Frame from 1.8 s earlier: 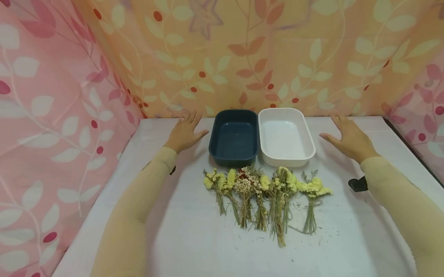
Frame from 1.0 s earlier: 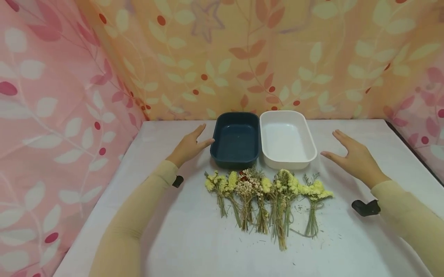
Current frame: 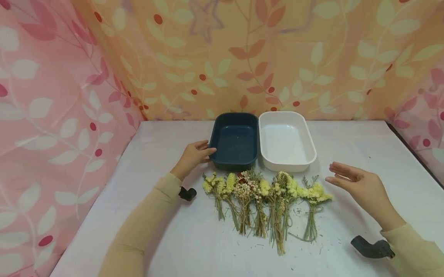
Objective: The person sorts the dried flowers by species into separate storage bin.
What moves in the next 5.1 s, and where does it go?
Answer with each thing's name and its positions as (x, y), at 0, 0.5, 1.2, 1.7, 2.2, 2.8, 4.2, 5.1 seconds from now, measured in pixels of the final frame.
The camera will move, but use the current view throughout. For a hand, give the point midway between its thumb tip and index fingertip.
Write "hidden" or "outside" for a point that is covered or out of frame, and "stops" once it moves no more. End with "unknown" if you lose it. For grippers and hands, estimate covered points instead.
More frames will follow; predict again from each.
yellow dried flower bunch: (313, 204) (313, 204) (313, 204) (313, 204) (313, 204) (310, 202) (316, 198) (311, 162)
right hand: (332, 172) (331, 186) (328, 201) (322, 211) (314, 211) (307, 206) (312, 205) (312, 170)

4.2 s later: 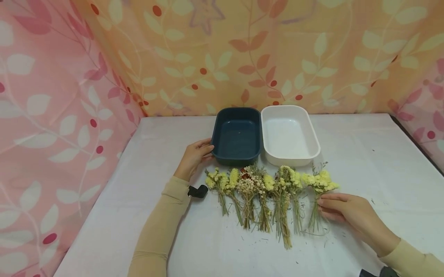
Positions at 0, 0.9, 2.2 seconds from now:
yellow dried flower bunch: (320, 192) (315, 156) (290, 118)
right hand: (317, 200) (317, 165) (289, 121)

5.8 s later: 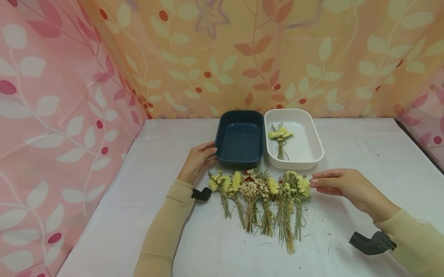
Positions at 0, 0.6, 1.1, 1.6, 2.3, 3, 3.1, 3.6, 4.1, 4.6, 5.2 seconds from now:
yellow dried flower bunch: (299, 199) (299, 199) (299, 199) (298, 199) (297, 197) (300, 197) (303, 197) (315, 199) (318, 199) (325, 195) (322, 179)
right hand: (311, 182) (310, 202) (307, 210) (301, 210) (297, 207) (304, 202) (307, 202) (319, 205) (323, 204) (326, 201) (324, 185)

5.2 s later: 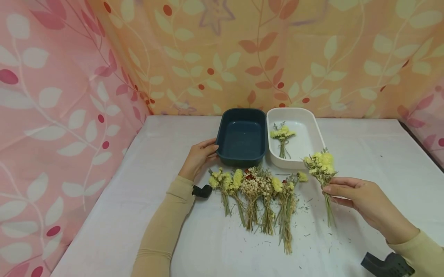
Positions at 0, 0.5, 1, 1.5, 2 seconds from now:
yellow dried flower bunch: (324, 179) (312, 156) (303, 138) (296, 131) (292, 130)
right hand: (326, 185) (312, 163) (302, 142) (297, 135) (292, 133)

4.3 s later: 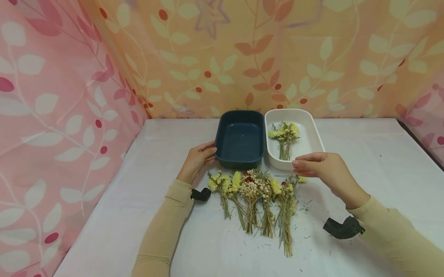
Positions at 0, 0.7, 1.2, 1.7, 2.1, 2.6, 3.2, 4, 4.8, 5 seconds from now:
thin yellow dried flower bunch: (282, 199) (282, 199) (282, 199) (282, 200) (283, 199) (289, 196) (296, 191) (302, 167) (296, 131) (295, 127)
right hand: (293, 161) (289, 190) (286, 202) (283, 204) (282, 204) (287, 204) (294, 198) (301, 175) (293, 136) (292, 131)

